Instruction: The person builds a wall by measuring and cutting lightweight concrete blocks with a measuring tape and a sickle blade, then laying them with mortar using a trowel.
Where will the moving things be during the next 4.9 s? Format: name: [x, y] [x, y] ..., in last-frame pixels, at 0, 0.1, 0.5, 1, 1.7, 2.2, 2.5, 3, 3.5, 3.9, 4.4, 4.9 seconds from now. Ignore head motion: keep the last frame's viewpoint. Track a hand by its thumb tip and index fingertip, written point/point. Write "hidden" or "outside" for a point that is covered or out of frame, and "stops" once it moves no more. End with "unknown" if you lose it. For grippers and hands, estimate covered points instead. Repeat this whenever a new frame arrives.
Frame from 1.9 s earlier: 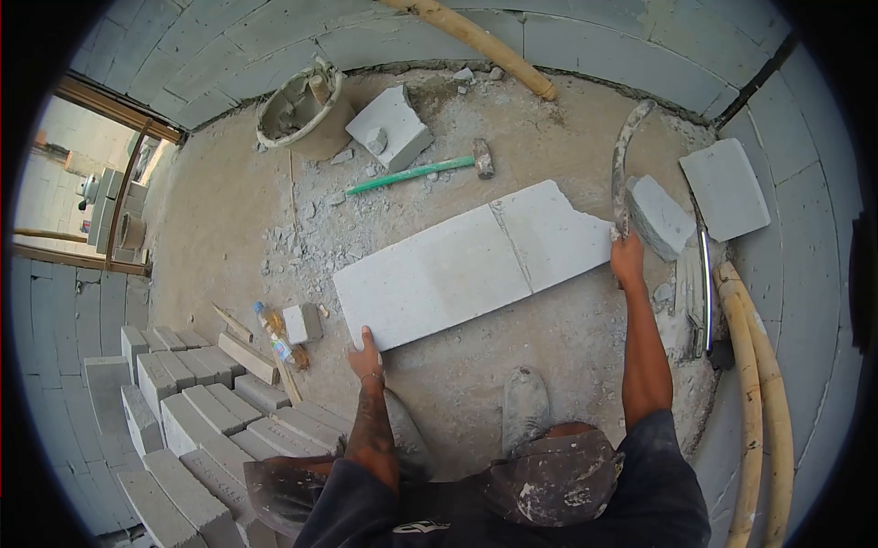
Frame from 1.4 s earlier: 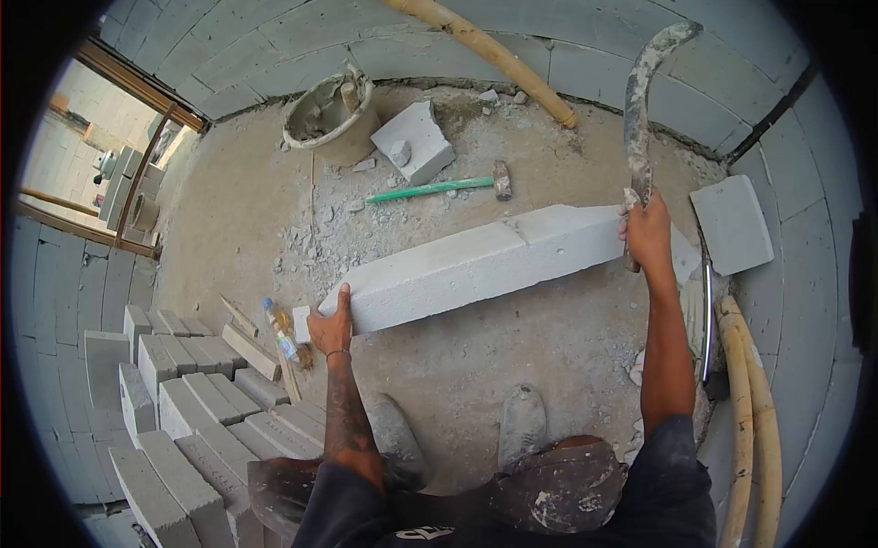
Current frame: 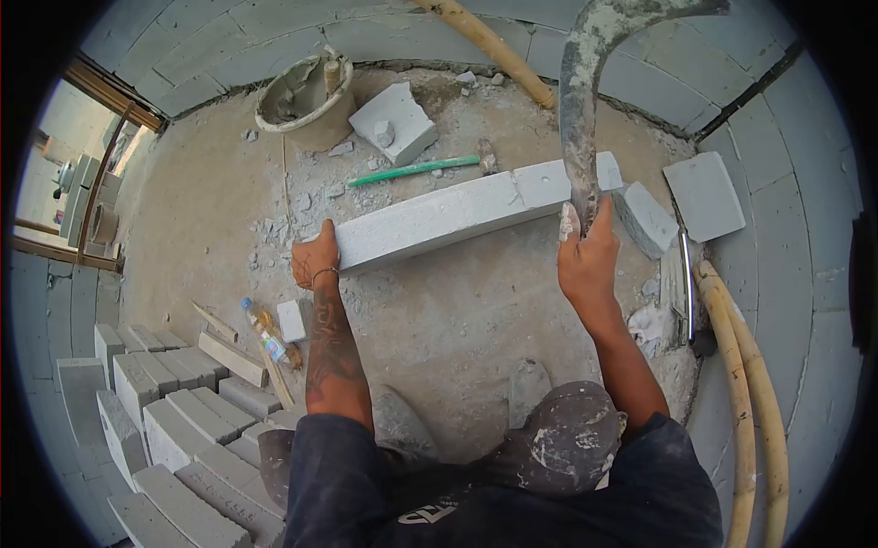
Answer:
long lightweight concrete block: [432, 222] [436, 219] [436, 214] [437, 212] [449, 216] [459, 243] [455, 253] [452, 255] [453, 252] [449, 252] [448, 254] [466, 244]
curved sickle blade: [579, 96] [527, 180] [526, 185] [516, 153] [656, 133] [578, 112] [526, 166] [507, 169] [517, 183] [524, 210] [538, 232] [613, 259]
left hand: [331, 227]/[304, 249] [333, 229]/[305, 250] [333, 222]/[306, 244] [332, 216]/[303, 241] [270, 254]/[309, 246] [342, 244]/[341, 261] [368, 251]/[338, 270] [368, 251]/[342, 271] [367, 241]/[340, 262] [368, 247]/[341, 267] [369, 247]/[344, 269] [466, 223]/[427, 197]
right hand: [569, 216]/[581, 202] [545, 263]/[554, 252] [549, 266]/[560, 254] [538, 229]/[550, 227] [627, 168]/[625, 173] [586, 159]/[593, 159] [556, 237]/[563, 228] [536, 230]/[544, 220] [541, 244]/[551, 235] [548, 275]/[560, 268] [558, 310]/[568, 299] [603, 320]/[615, 316]

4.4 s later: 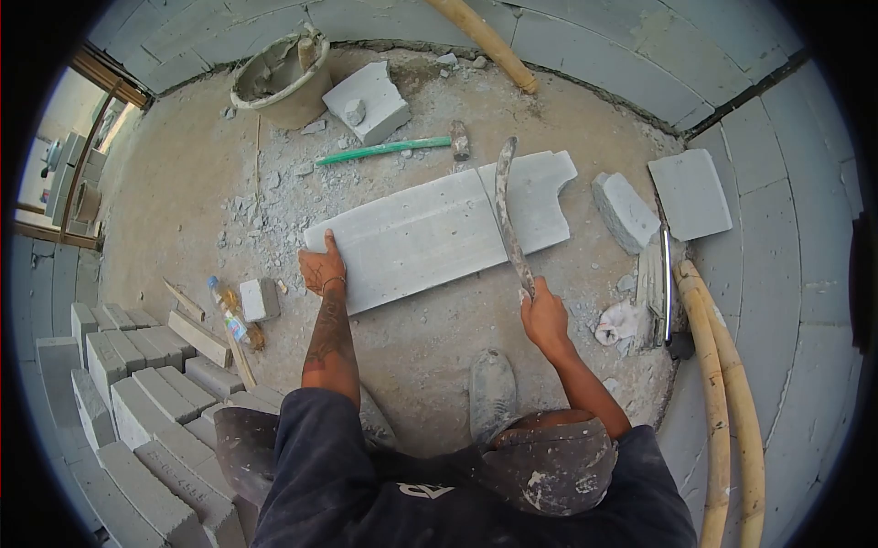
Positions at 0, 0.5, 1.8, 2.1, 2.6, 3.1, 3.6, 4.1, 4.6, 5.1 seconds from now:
long lightweight concrete block: [412, 241] [433, 228] [485, 296] [489, 311] [450, 247] [440, 241] stops
curved sickle blade: [505, 222] [586, 255] [559, 295] [575, 317] [533, 233] [506, 196] [500, 191] [489, 207] [487, 204] [487, 213]
left hand: [331, 232]/[306, 254] [429, 210]/[389, 181] [454, 286]/[419, 266] [443, 315]/[433, 248] [405, 288]/[401, 226] stops
right hand: [523, 305]/[535, 295] [572, 319]/[586, 315] [553, 352]/[556, 350] [569, 377]/[572, 370] [547, 318]/[555, 305] [525, 277]/[532, 272] [514, 270]/[522, 263] [507, 278]/[514, 265] [503, 281]/[510, 269] [501, 291]/[509, 278]

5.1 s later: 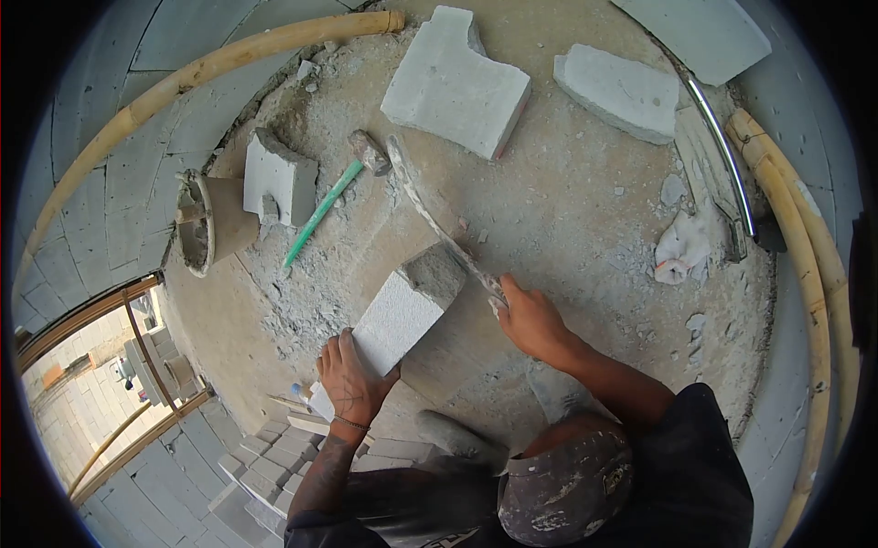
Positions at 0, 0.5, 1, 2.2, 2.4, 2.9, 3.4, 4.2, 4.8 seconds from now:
long lightweight concrete block: [395, 321] [394, 320] [393, 322] [357, 388] [345, 461] [345, 461] [369, 386] [351, 396] [362, 362]
curved sickle blade: [439, 229] [431, 227] [411, 213] [490, 237] [455, 293] outside outside hidden hidden
left hand: [392, 370]/[348, 334] [391, 368]/[348, 332] [391, 369]/[349, 332] [408, 382]/[351, 343] [511, 450]/[466, 380] outside/[301, 536] outside outside [371, 394]/[338, 364]
right hand: [502, 312]/[507, 287] [498, 304]/[502, 279] [481, 293]/[488, 273] [548, 346]/[544, 335] [533, 380]/[522, 366] outside [356, 313]/[365, 303] [416, 355]/[360, 316] [423, 338]/[369, 306]

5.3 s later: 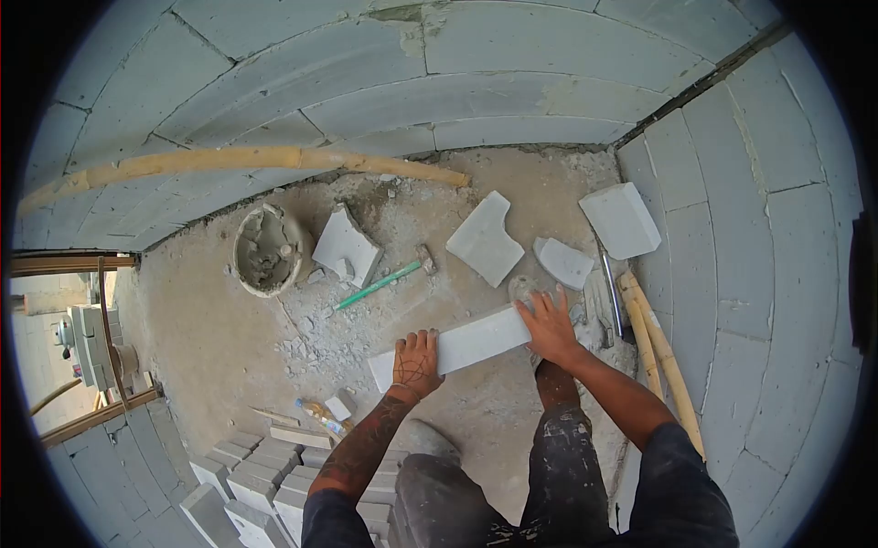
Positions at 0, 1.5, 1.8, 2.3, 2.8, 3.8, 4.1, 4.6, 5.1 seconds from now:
long lightweight concrete block: [464, 345] [506, 226] stops
mortar bucket: [270, 249] [272, 251] [260, 252] [249, 251] [333, 279] [641, 238] [639, 236] [621, 252] [618, 255]
wooden-handled trowel: [285, 252] [278, 250] [283, 250] [281, 304] [519, 282] [664, 306] [654, 267] [639, 262] [613, 274]
left hand: [437, 369]/[433, 333] [243, 261]/[236, 274] [232, 245]/[224, 251] [254, 266]/[248, 282] [290, 313]/[273, 343] [658, 258]/[644, 262] [663, 237]/[650, 241] [616, 222]/[602, 233] [605, 220]/[586, 231]
right hand: [530, 339]/[520, 300] [287, 260]/[289, 243] [292, 256]/[296, 239] [301, 332]/[304, 337] [538, 363]/[545, 338] [672, 360]/[678, 335] [661, 297]/[660, 286] [650, 294]/[649, 293] [625, 303]/[624, 298]

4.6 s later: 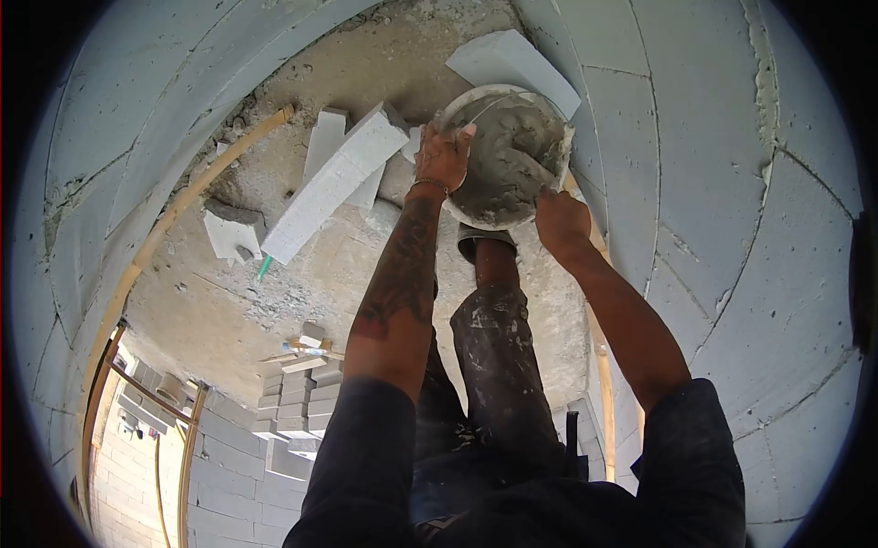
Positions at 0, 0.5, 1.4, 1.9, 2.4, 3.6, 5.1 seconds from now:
mortar bucket: [502, 155] [500, 155] [488, 161] [469, 168] stops
wooden-handled trowel: [531, 167] [486, 198] [597, 212] [620, 207] hidden hidden hidden
left hand: [474, 129]/[463, 137] [459, 124]/[444, 133] [426, 179]/[424, 192] [403, 183]/[393, 185] [406, 255]/[390, 242] [319, 373]/[325, 360] [317, 383]/[313, 372]
right hand: [548, 216]/[548, 210] [503, 244]/[506, 228] [615, 298]/[616, 270] [633, 304]/[644, 268] unknown

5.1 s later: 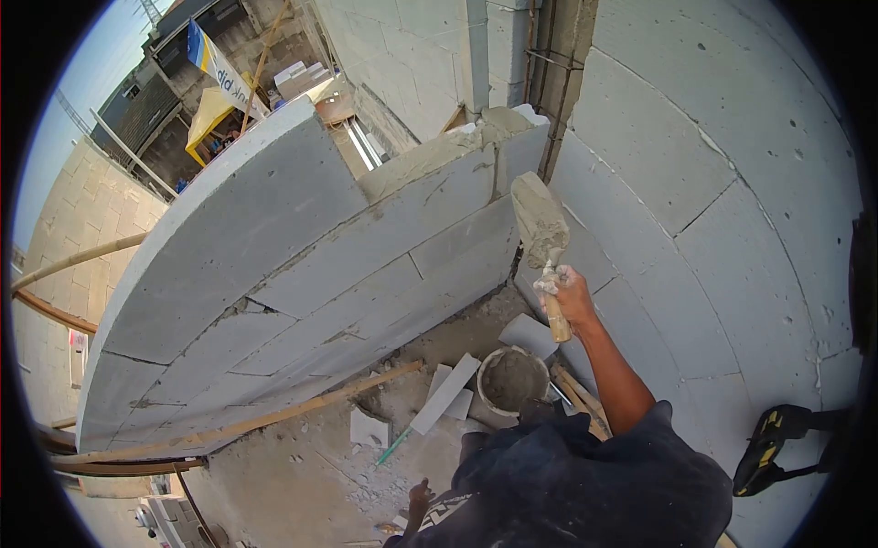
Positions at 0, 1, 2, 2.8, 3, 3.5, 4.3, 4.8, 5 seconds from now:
wooden-handled trowel: [545, 236] [542, 397] [586, 321] [518, 131] [480, 177] [551, 163] [542, 144] [558, 151] [562, 138]
left hand: [427, 492]/[422, 493] [487, 399]/[486, 413] [483, 406]/[472, 405] [434, 454]/[434, 460] [420, 438]/[419, 440] [411, 454]/[412, 459] [413, 442]/[417, 448] [409, 437]/[413, 443] [419, 434]/[418, 437]
right hand: [540, 287]/[551, 278] [569, 407]/[566, 399] [602, 367]/[600, 353] [559, 188]/[564, 168] [524, 249]/[529, 220] [567, 234]/[580, 211] [569, 164]/[578, 171] [586, 171]/[586, 182] [589, 157]/[588, 171]

